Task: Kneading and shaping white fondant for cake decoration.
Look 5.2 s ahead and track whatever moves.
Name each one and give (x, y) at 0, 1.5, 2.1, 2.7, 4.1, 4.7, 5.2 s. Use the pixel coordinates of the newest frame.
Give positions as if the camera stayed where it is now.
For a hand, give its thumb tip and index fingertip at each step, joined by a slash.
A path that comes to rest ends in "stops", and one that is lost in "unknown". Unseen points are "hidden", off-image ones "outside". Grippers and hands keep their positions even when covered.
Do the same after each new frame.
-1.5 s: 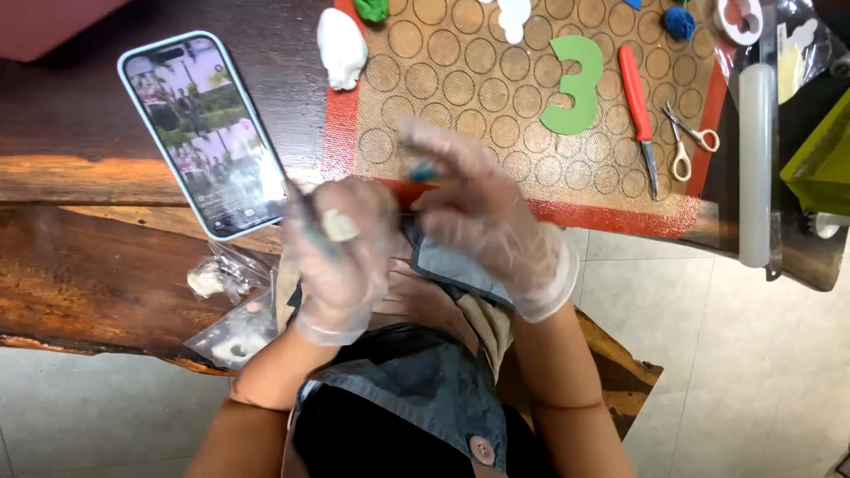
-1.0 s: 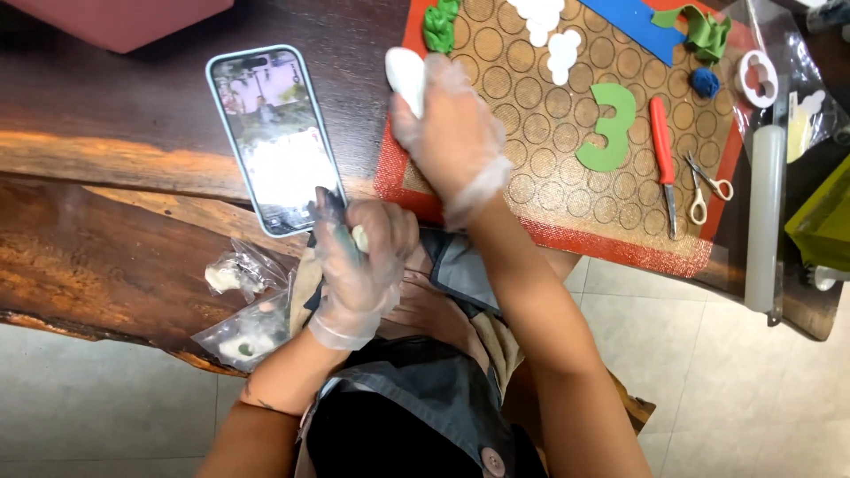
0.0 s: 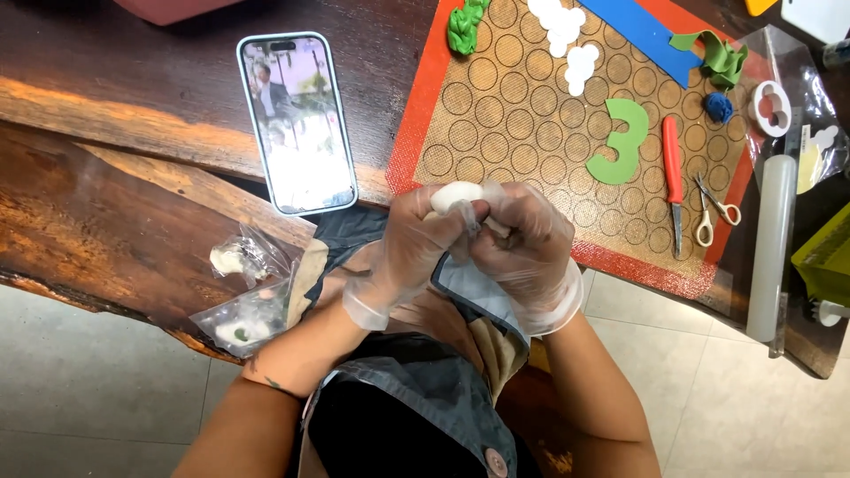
white fondant lump: (456, 198) (455, 138) (399, 122) stops
left hand: (475, 211)/(478, 202) (432, 136)/(466, 153) (456, 151)/(451, 113) (467, 265)/(481, 252) (485, 306)/(470, 331) (490, 307)/(473, 325) (488, 305)/(474, 310)
right hand: (472, 202)/(484, 221) (556, 192)/(551, 178) (452, 202)/(490, 173) (472, 145)/(490, 101) (366, 194)/(320, 176) (357, 194)/(303, 196) (363, 197)/(305, 205)

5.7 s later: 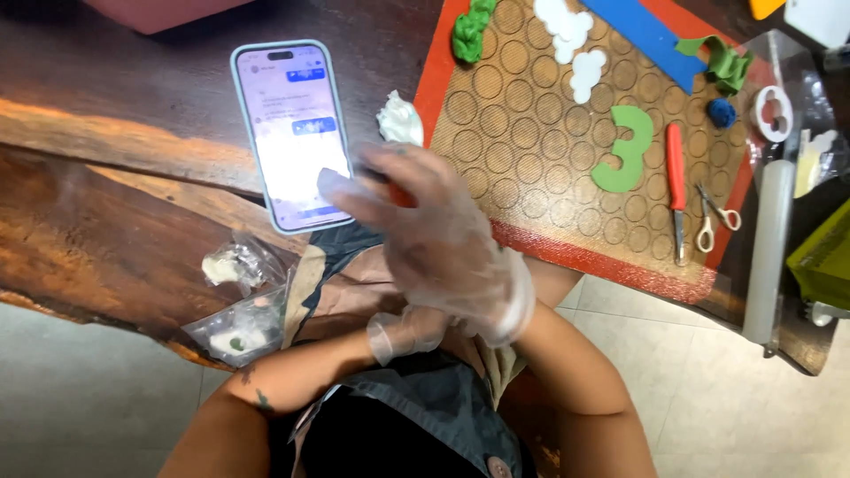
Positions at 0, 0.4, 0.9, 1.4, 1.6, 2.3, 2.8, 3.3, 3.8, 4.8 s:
small cream-white fondant piece: hidden (475, 289) (487, 280) (517, 240) (526, 226) (488, 239) (461, 247) (466, 234) (474, 239) (452, 210)
left hand: (468, 279)/(467, 302) (471, 259)/(520, 271) (475, 251)/(507, 241) (506, 222)/(532, 192) (518, 201)/(542, 167) (463, 265)/(509, 216) (430, 215)/(440, 251) (451, 191)/(498, 168) (456, 189)/(496, 178) (438, 157)/(481, 151)
right hand: (353, 208)/(331, 190) (556, 270)/(539, 214) (469, 301)/(504, 251) (493, 240)/(513, 236) (507, 221)/(515, 211) (479, 259)/(479, 227) (467, 252)/(475, 210) (463, 230)/(480, 209) (467, 263)/(488, 223) (443, 255)/(486, 170)

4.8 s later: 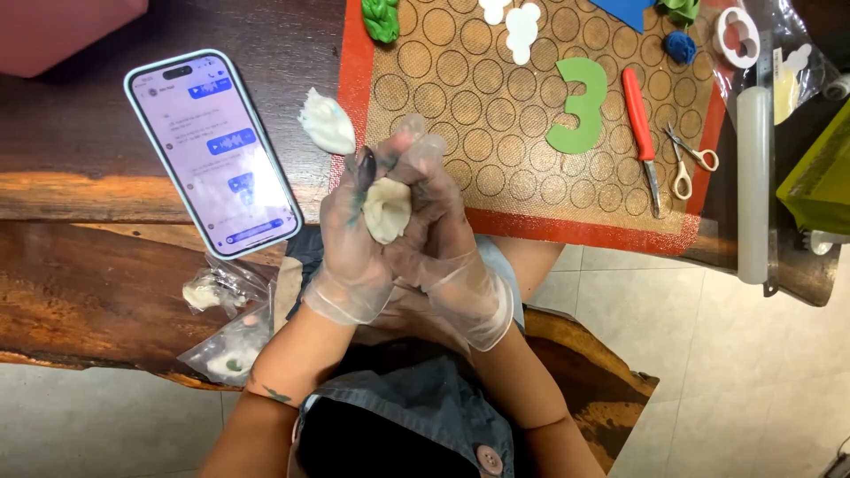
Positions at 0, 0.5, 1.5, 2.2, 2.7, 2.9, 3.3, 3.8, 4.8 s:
small cream-white fondant piece: (386, 210) (413, 212) hidden hidden hidden hidden hidden hidden hidden
left hand: (360, 155)/(406, 140) (386, 178)/(419, 177) (461, 435)/(418, 450) (470, 419)/(427, 438) (478, 419)/(432, 443) (481, 418)/(434, 440) stops
right hand: (387, 258)/(413, 161) (402, 225)/(447, 184) (337, 242)/(337, 178) (310, 226)/(301, 152) (307, 230)/(301, 155) (309, 231)/(300, 153) (308, 229)/(302, 155) (305, 231)/(298, 152) (301, 230)/(297, 160)

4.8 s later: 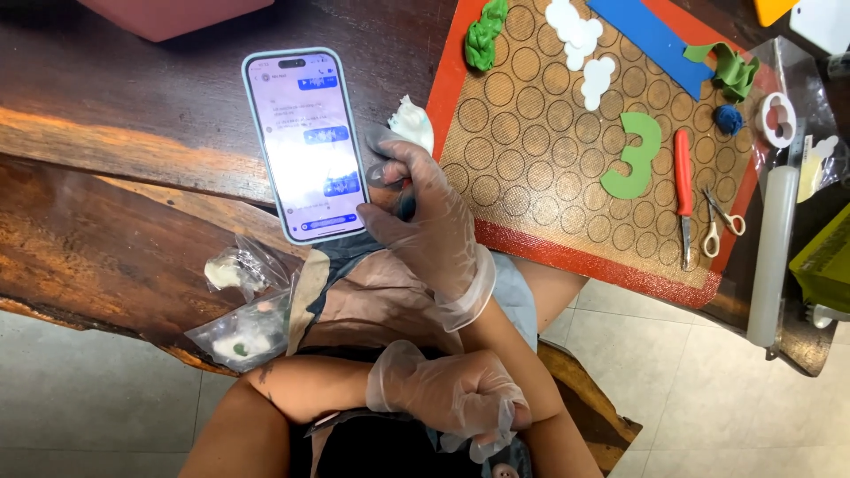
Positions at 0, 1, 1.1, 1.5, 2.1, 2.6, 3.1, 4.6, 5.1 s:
small cream-white fondant piece: hidden hidden hidden hidden hidden hidden hidden (465, 280) (505, 248)
left hand: (521, 421)/(469, 438) (518, 422)/(468, 437) (522, 425)/(471, 438) (522, 422)/(467, 439) (520, 422)/(469, 439) (519, 424)/(469, 444) (524, 423)/(468, 443) (427, 261)/(454, 256) (489, 263)/(514, 203)
right hand: (365, 218)/(381, 152) (367, 217)/(383, 150) (367, 217)/(382, 150) (362, 216)/(379, 148) (365, 211)/(388, 146) (361, 185)/(378, 99) (370, 212)/(377, 108) (480, 261)/(491, 232) (507, 276)/(539, 213)

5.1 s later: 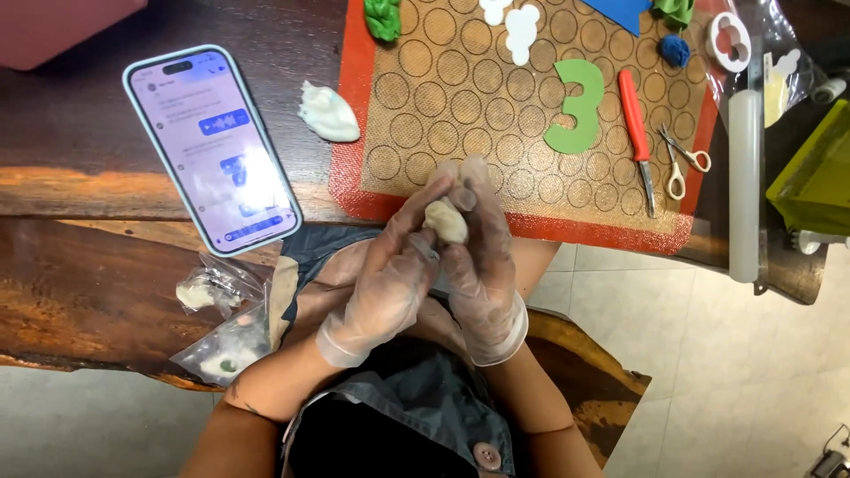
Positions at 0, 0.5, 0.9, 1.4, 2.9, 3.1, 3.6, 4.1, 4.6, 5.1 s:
small cream-white fondant piece: (446, 222) (444, 244) (468, 244) (430, 247) (420, 222) (436, 221) (450, 235) (434, 223) (438, 235) (394, 280)
left hand: (435, 240)/(448, 172) (442, 240)/(449, 229) (458, 280)/(464, 210) (436, 273)/(428, 208) (411, 222)/(422, 199) (424, 226)/(429, 193) (441, 249)/(451, 181) (429, 239)/(434, 185) (443, 234)/(453, 220) (388, 282)/(404, 227)
right hand: (449, 250)/(476, 178) (432, 246)/(426, 215) (477, 237)/(480, 208) (433, 299)/(441, 197) (448, 239)/(445, 213) (448, 239)/(456, 208) (459, 235)/(469, 211) (428, 266)/(459, 168) (435, 240)/(444, 203) (487, 197)/(419, 166)

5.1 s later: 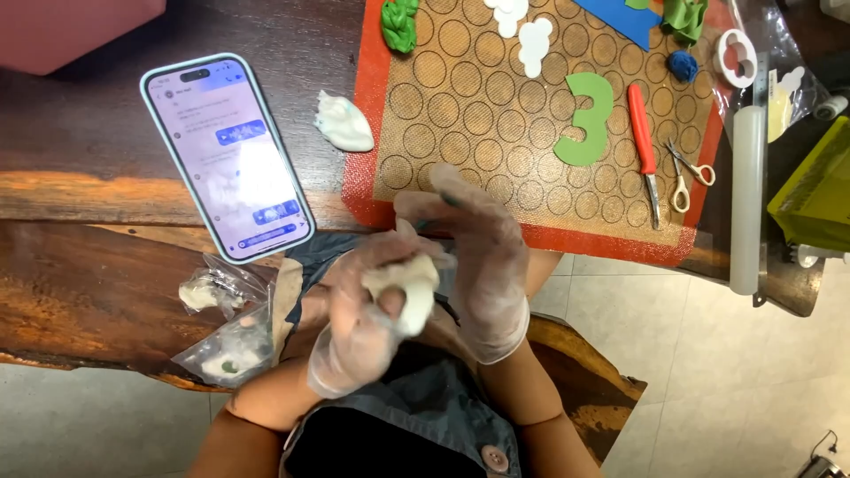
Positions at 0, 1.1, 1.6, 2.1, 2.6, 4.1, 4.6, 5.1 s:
small cream-white fondant piece: (408, 289) (482, 411) (483, 425) (487, 432) (489, 419) (478, 254) (478, 223) (461, 220)
left hand: (403, 292)/(418, 236) (490, 448)/(537, 437) (492, 459)/(534, 457) (492, 466)/(532, 458) (506, 452)/(538, 447) (472, 249)/(493, 208) (468, 223)/(488, 192) (440, 220)/(473, 205)
right hand: (502, 209)/(432, 175) (318, 234)/(322, 174) (343, 184)/(316, 132) (274, 143)/(173, 80) (301, 154)/(218, 68) (468, 242)/(494, 197) (444, 242)/(470, 185) (436, 231)/(468, 184)

